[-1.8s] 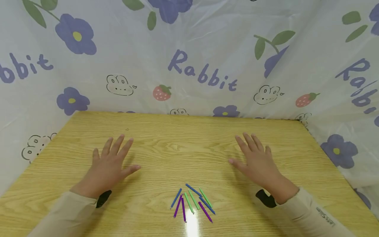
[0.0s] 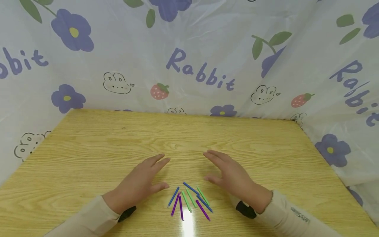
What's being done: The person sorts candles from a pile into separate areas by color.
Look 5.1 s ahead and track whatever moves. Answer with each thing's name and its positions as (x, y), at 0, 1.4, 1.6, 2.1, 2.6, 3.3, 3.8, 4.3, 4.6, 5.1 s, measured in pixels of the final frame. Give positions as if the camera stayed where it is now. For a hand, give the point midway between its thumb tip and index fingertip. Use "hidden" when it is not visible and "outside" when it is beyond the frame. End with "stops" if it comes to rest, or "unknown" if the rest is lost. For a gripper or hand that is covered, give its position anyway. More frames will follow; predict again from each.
blue candle: (191, 188) (191, 188) (191, 188) (191, 188) (191, 188) (189, 187) (188, 188) (189, 185) (190, 182) (193, 179)
left hand: (164, 170) (171, 185) (171, 187) (171, 190) (171, 191) stops
right hand: (199, 164) (183, 179) (182, 180) (183, 185) (184, 188) (185, 186) (184, 187) (185, 184) (186, 182) (189, 178)

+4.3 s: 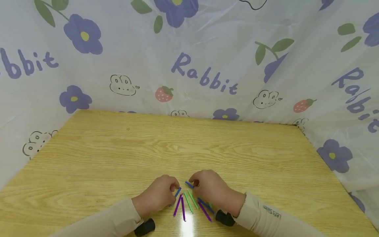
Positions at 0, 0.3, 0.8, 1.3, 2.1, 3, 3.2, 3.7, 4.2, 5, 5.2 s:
blue candle: (191, 186) (192, 183) (195, 180) (200, 173) (206, 162) (207, 152) (207, 151) (206, 148) (205, 144) stops
right hand: (188, 185) (188, 183) (191, 179) (196, 172) (200, 159) (202, 149) (202, 148) (200, 144) stops

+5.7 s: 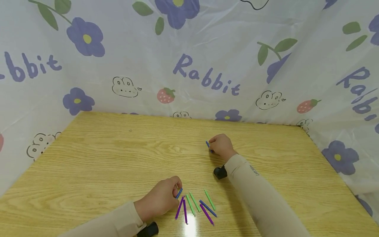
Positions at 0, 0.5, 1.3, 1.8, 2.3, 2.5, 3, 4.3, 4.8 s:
blue candle: (178, 195) (178, 195) (177, 195) (177, 194) (178, 190) (177, 187) (177, 180) (182, 163) (185, 158)
left hand: (173, 195) (174, 195) (174, 195) (173, 193) (174, 188) (173, 184) (173, 177) (178, 159) (181, 155)
right hand: (204, 144) (203, 145) (204, 146) (203, 151) (200, 163) (199, 168) (200, 181) (205, 207) (205, 210)

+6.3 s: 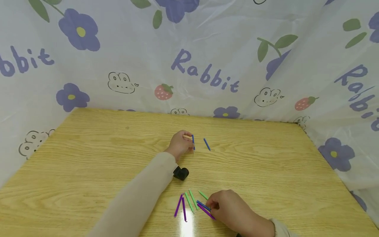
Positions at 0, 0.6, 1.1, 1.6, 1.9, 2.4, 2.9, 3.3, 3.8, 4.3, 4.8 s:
blue candle: (194, 142) (197, 140) (197, 141) (201, 141) (202, 141) (203, 142) (203, 142) (201, 141) (202, 142) stops
blue candle: (205, 207) (205, 206) (205, 206) (206, 206) (205, 206) (206, 206) (207, 205) (208, 202) stops
left hand: (189, 139) (192, 138) (192, 138) (195, 137) stops

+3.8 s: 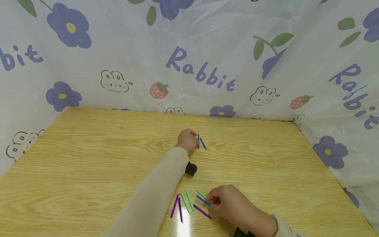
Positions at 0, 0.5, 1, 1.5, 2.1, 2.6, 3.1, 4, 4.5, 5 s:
blue candle: (204, 201) (205, 201) (206, 200) (205, 199) (206, 199) (206, 199) (207, 199) (209, 195) (210, 191) (208, 176)
left hand: (193, 139) (192, 139) (191, 138) (187, 136) (183, 136) (177, 147) (173, 163) (172, 193) (172, 202) (172, 204)
right hand: (204, 204) (205, 204) (205, 204) (205, 202) (206, 203) (206, 203) (207, 202) (207, 198) (209, 193) (206, 178)

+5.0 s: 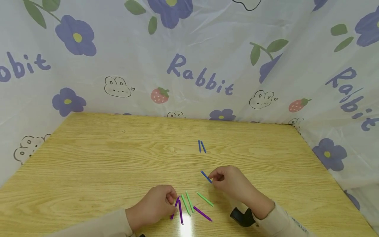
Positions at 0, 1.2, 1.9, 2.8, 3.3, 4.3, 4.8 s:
blue candle: (207, 178) (211, 148) (211, 145) (207, 144) stops
right hand: (206, 180) (208, 150) (207, 146) stops

